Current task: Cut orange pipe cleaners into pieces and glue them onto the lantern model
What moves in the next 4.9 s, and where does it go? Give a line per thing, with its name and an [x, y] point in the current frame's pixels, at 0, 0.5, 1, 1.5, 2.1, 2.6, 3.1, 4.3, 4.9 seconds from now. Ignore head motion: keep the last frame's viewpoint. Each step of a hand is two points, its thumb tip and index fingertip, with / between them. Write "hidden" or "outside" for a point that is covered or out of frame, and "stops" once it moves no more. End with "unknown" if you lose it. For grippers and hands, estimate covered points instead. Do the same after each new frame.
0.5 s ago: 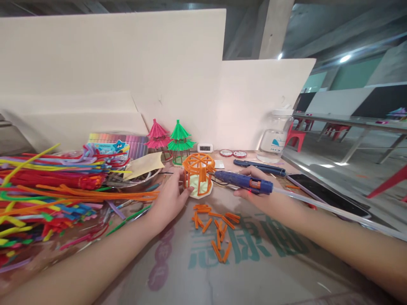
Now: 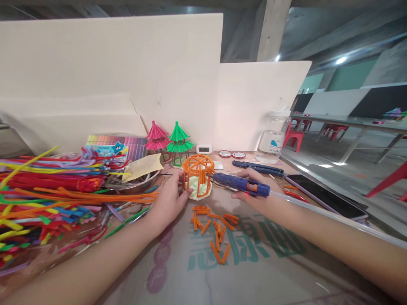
blue hot glue gun: [240, 184] [241, 183] [241, 182] [239, 184] [241, 183] [240, 183] [239, 184] [220, 154] [223, 157]
right hand: [232, 193]/[235, 182] [231, 190]/[236, 181] [232, 191]/[236, 181] [231, 193]/[234, 181] [232, 192]/[235, 181] [232, 191]/[236, 180] [231, 193]/[235, 180] [220, 160]/[222, 160] [233, 184]/[234, 188]

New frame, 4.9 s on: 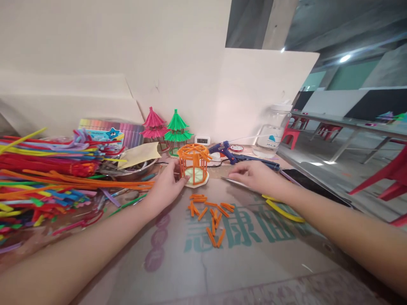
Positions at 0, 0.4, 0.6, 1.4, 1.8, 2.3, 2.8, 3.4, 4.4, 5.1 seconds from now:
orange pipe cleaner lantern model: [194, 165] [193, 165] [195, 165] [198, 166] [198, 167] [198, 166] [201, 167] [202, 168] stops
short orange pipe cleaner piece: [211, 204] [206, 206] [211, 181] [213, 166] [213, 166] [213, 168] [217, 171] [218, 171] hidden hidden
left hand: [189, 175]/[186, 166] [189, 175]/[185, 167] [191, 177]/[187, 168] [193, 180]/[190, 164] [192, 180]/[190, 164] [193, 178]/[191, 164] [194, 180]/[194, 164] [194, 180]/[195, 168] stops
right hand: [230, 174]/[230, 179] [211, 203]/[212, 206] [215, 185]/[212, 185] [215, 175]/[218, 184] [212, 176]/[216, 184] [211, 175]/[213, 184] [208, 179]/[209, 184] [205, 181]/[207, 189] [214, 180]/[214, 163] [224, 166]/[223, 158]

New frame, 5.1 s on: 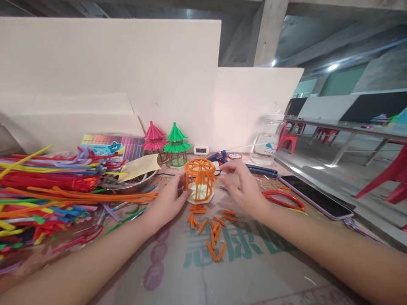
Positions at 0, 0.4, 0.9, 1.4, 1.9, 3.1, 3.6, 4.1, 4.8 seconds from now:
blue hot glue gun: [219, 157] [219, 157] [219, 157] [218, 157] [249, 152] [240, 192] stops
right hand: [222, 176]/[221, 168] [229, 174]/[228, 173] [231, 168]/[232, 167] [224, 167]/[225, 164] [237, 162]/[236, 164] [230, 202]/[233, 191] stops

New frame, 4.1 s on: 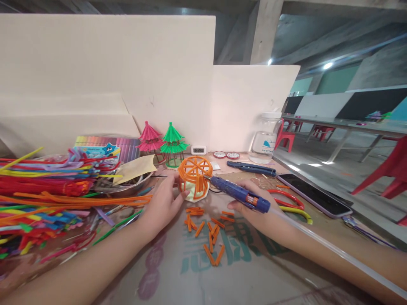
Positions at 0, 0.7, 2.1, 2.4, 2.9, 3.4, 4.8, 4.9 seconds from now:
blue hot glue gun: [239, 193] [238, 194] [245, 162] [217, 154] [217, 157] stops
short orange pipe cleaner piece: [228, 213] [228, 213] [228, 213] [228, 213] [228, 213] [223, 209] [209, 180] [209, 180]
right hand: [228, 203]/[230, 191] [228, 204]/[228, 192] [235, 169]/[232, 178] [217, 161]/[219, 162] [229, 170]/[231, 173] [227, 208]/[227, 210] [211, 188]/[215, 193] [210, 189]/[214, 193]

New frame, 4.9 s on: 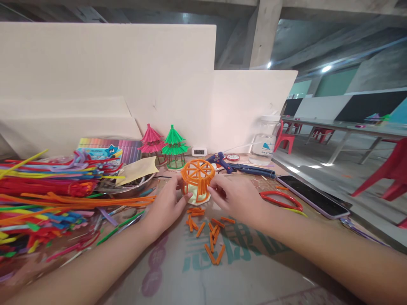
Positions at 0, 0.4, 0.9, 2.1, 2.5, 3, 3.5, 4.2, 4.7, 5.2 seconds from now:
left hand: [191, 193]/[190, 181] [192, 193]/[191, 179] [193, 193]/[191, 180] [193, 193]/[190, 184] [193, 193]/[191, 184] [192, 194]/[191, 184] [194, 195]/[185, 173] [193, 180]/[196, 191] [150, 193]/[148, 198] unknown
right hand: [211, 190]/[215, 193] [210, 197]/[204, 178] [207, 195]/[204, 179] [214, 190]/[214, 192] [210, 194]/[213, 186] [209, 192]/[209, 178] [232, 159]/[236, 166] [217, 200]/[187, 185] [231, 167]/[247, 174] [270, 169]/[268, 172]

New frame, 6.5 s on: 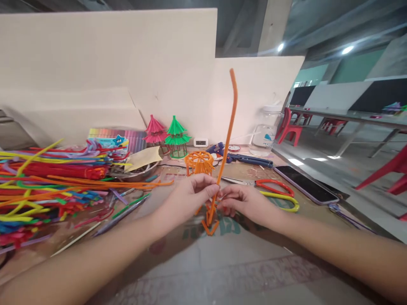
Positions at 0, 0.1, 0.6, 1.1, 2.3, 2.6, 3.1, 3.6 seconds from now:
long orange pipe cleaner: [228, 144] [223, 148] [214, 168] [192, 125] [267, 130] [253, 136] [228, 140] [210, 156]
left hand: [222, 186]/[219, 191] [224, 188]/[219, 195] [220, 191]/[216, 198] [212, 185]/[210, 186] [223, 198]/[223, 209] [223, 197]/[222, 209] [222, 195]/[214, 212] [222, 196]/[214, 213]
right hand: [221, 201]/[219, 198] [221, 199]/[221, 203] [222, 195]/[218, 185] [220, 198]/[221, 200] [219, 192]/[223, 197] stops

